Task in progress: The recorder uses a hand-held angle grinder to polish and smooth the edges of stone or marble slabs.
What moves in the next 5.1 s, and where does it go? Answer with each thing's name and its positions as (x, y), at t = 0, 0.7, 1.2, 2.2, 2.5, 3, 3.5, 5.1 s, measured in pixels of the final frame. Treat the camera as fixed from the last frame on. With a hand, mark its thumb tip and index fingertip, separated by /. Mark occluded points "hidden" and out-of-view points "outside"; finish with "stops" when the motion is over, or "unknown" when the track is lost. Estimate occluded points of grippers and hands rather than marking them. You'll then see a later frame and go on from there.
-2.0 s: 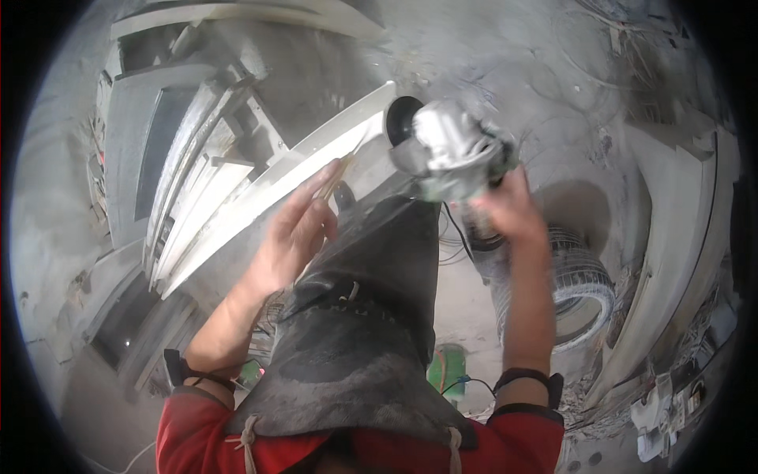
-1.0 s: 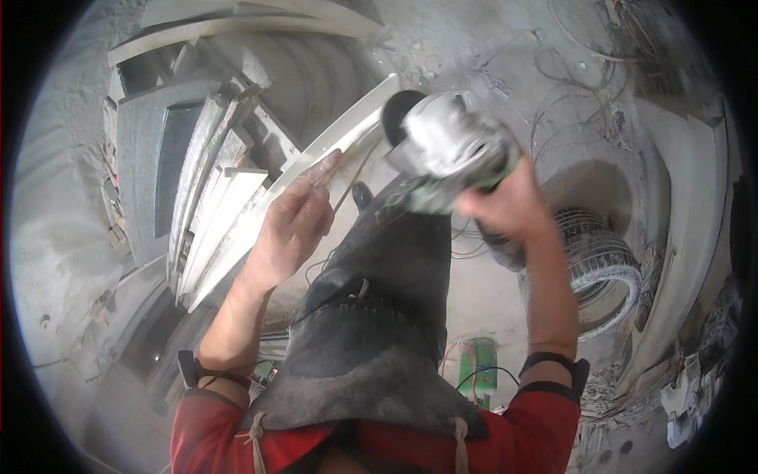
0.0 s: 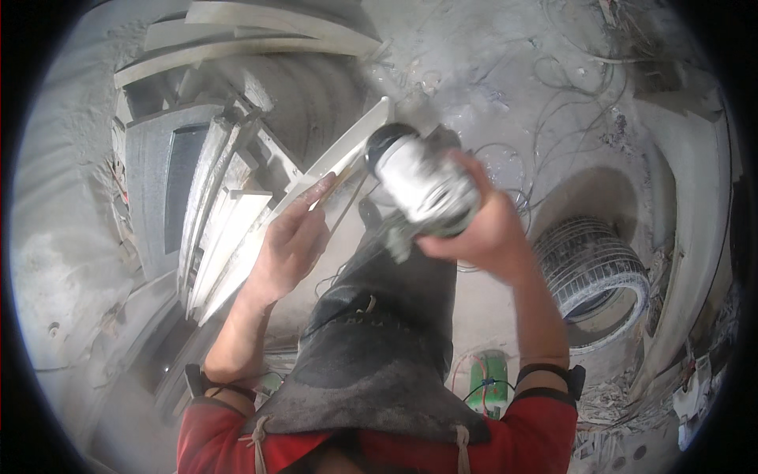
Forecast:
angle grinder: (420, 184) (422, 180) (441, 179) (401, 192) (350, 221) (374, 201) (380, 181) (347, 233)
thin yellow water hose: (333, 187) (343, 191) (343, 206) (316, 240) (315, 248) (313, 260) (307, 259) hidden
left hand: (318, 213)/(327, 180) (323, 225)/(335, 190) (331, 234)/(340, 197) (413, 249)/(372, 164) (367, 259)/(334, 202) (396, 236)/(346, 185) (383, 224)/(342, 169) (354, 284)/(301, 225)
right hand: (424, 231)/(447, 154) (421, 229)/(441, 152) (441, 233)/(460, 153) (377, 236)/(419, 177) (350, 262)/(374, 202) (369, 243)/(388, 190) (386, 224)/(416, 157) (370, 262)/(378, 220)

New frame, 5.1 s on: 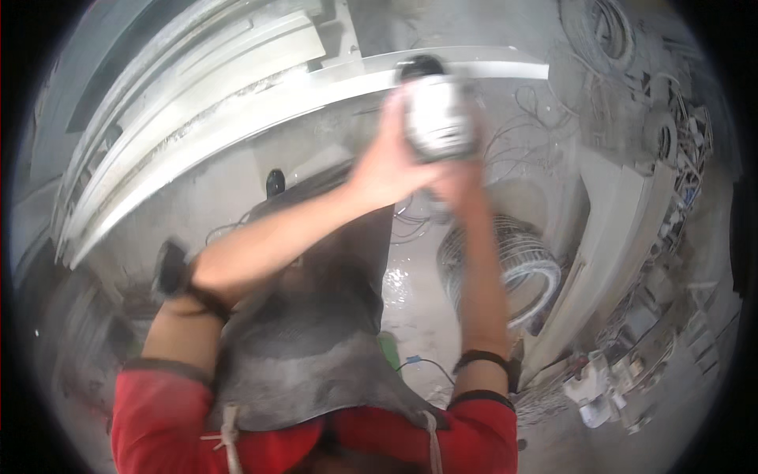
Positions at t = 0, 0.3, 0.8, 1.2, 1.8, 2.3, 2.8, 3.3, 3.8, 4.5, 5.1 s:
angle grinder: (436, 116) (310, 155) (488, 113) (159, 220) (290, 156) (114, 247) (342, 150) (120, 248) (341, 146) (128, 239) (158, 210)
left hand: (450, 168)/(413, 79) (343, 193)/(283, 133) (486, 161)/(461, 77) (187, 237)/(151, 206) (279, 215)/(259, 125) (132, 258)/(128, 238) (318, 214)/(305, 116) (141, 258)/(131, 234) (322, 206)/(305, 111) (140, 261)/(138, 226) (176, 242)/(175, 198)
right hand: (418, 163)/(448, 121) (317, 179)/(340, 134) (461, 127)/(489, 105) (178, 238)/(169, 198) (296, 183)/(308, 166) (127, 269)/(118, 236) (336, 176)/(342, 180) (136, 267)/(126, 229) (334, 181)/(351, 168) (141, 263)/(138, 223) (176, 241)/(182, 188)

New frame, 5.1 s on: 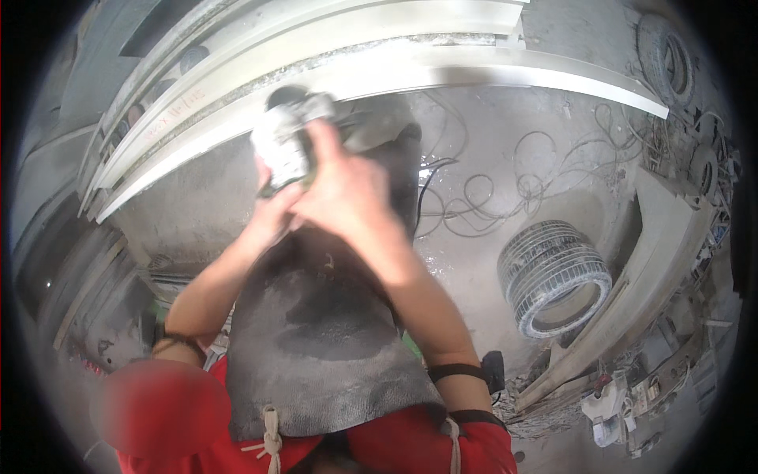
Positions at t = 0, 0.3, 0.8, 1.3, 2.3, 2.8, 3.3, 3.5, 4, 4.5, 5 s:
angle grinder: (285, 142) (582, 119) (163, 162) (629, 115) (170, 173) (540, 140) (256, 163) (169, 176) (575, 85) (198, 157) (581, 104)
thin yellow water hose: hidden (492, 191) (199, 240) (561, 206) hidden hidden hidden (190, 248) (488, 196) hidden hidden
left hand: (320, 188)/(302, 136) (595, 137)/(530, 82) (166, 181)/(201, 173) (645, 125)/(581, 92) (165, 194)/(181, 174) (530, 195)/(495, 87) (272, 218)/(244, 139) (174, 204)/(183, 171) (590, 97)/(518, 65) (209, 175)/(218, 151) (598, 126)/(524, 82)
right hand: (306, 189)/(336, 122) (571, 136)/(578, 120) (164, 190)/(180, 137) (634, 136)/(634, 134) (158, 210)/(164, 155) (533, 166)/(525, 151) (261, 207)/(285, 128) (175, 210)/(185, 146) (577, 117)/(592, 116) (216, 192)/(224, 130) (581, 140)/(595, 125)

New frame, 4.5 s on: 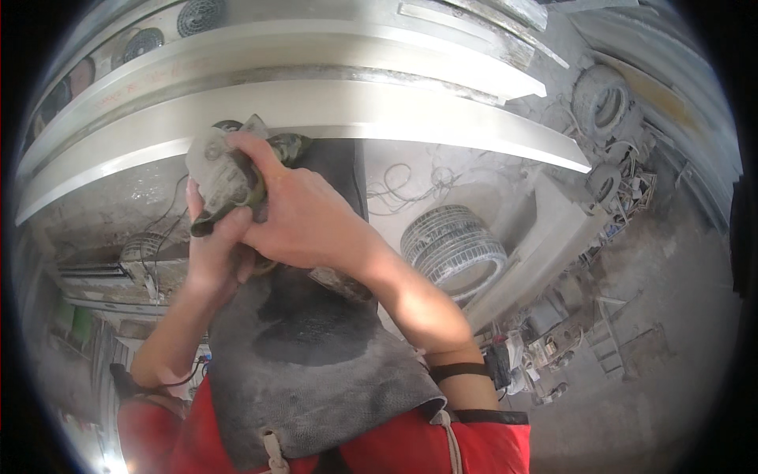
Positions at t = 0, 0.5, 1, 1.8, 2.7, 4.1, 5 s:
angle grinder: (225, 172) (540, 181) (274, 166) (549, 186) (421, 183) (188, 207) (96, 221)
left hand: (265, 206)/(234, 159) (550, 207)/(507, 152) (313, 206)/(262, 150) (557, 210)/(522, 152) (396, 233)/(392, 137) (172, 274)/(163, 174) (100, 268)/(84, 189)
right hand: (269, 224)/(261, 141) (534, 205)/(539, 186) (311, 215)/(311, 127) (535, 204)/(539, 192) (384, 193)/(412, 173) (197, 212)/(209, 191) (99, 234)/(111, 211)

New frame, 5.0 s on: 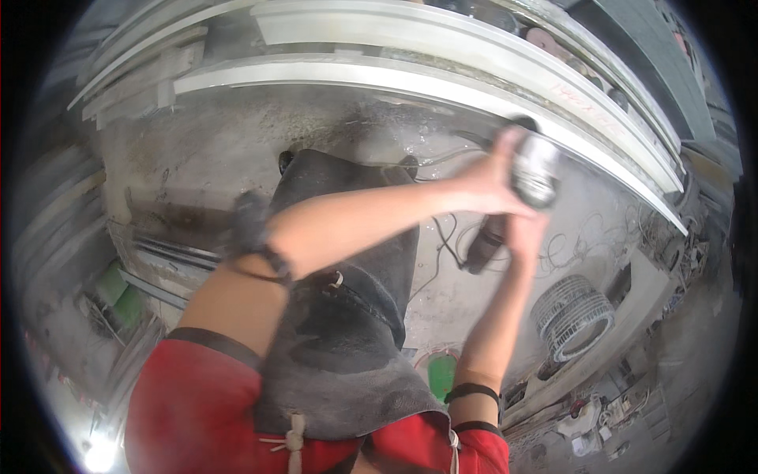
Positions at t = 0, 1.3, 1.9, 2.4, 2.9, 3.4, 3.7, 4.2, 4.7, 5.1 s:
angle grinder: (534, 172) (437, 149) (190, 132) (422, 147) (228, 114) (193, 126) (230, 123) (371, 138) (179, 135) (252, 125)
left hand: (532, 220)/(514, 131) (412, 195)/(417, 105) (210, 166)/(177, 110) (403, 195)/(397, 101) (236, 160)/(232, 105) (195, 165)/(201, 105) (223, 171)/(228, 102) (333, 185)/(334, 91) (184, 169)/(169, 109) (251, 173)/(245, 97)
right hand: (514, 187)/(523, 175) (404, 162)/(462, 147) (200, 160)/(196, 115) (386, 169)/(450, 146) (228, 155)/(247, 91) (197, 155)/(220, 104) (200, 156)/(237, 107) (342, 162)/(386, 141) (196, 169)/(190, 115) (246, 161)/(280, 108)

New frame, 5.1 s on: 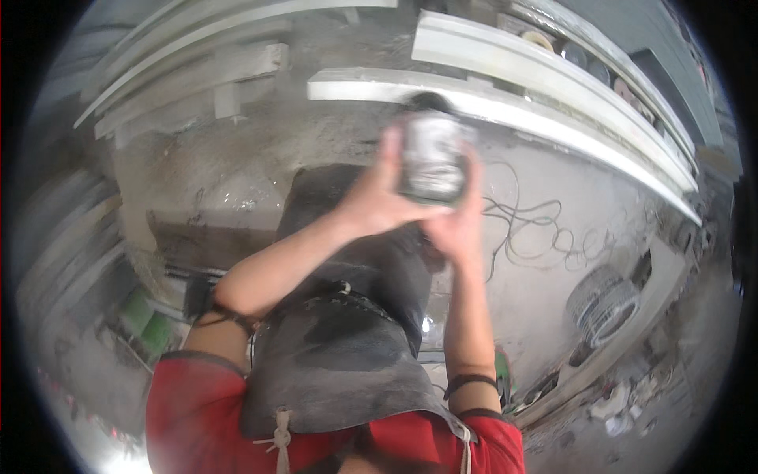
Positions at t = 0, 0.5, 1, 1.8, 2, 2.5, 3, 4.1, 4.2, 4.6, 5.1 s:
angle grinder: (431, 154) (473, 125) (426, 105) (610, 115) (555, 27) (328, 60) (298, 39) (337, 58) (377, 53) (302, 34) (315, 54)
thin yellow water hose: hidden hidden (330, 155) (325, 172) (324, 175) (332, 157) (357, 127) (339, 136) stops
left hand: (442, 209)/(415, 119) (500, 167)/(437, 109) (428, 135)/(386, 103) (389, 132)/(402, 103) (325, 190)/(330, 154) (339, 189)/(337, 164) (364, 166)/(366, 146) (344, 165)/(342, 145) stops
right hand: (416, 192)/(466, 141) (461, 166)/(497, 108) (388, 130)/(442, 90) (642, 123)/(618, 106) (588, 55)/outside (375, 39)/(302, 55) (282, 41)/(305, 35) (350, 11)/(311, 55) outside/(340, 42) (291, 31)/(311, 29) (319, 29)/(302, 50)

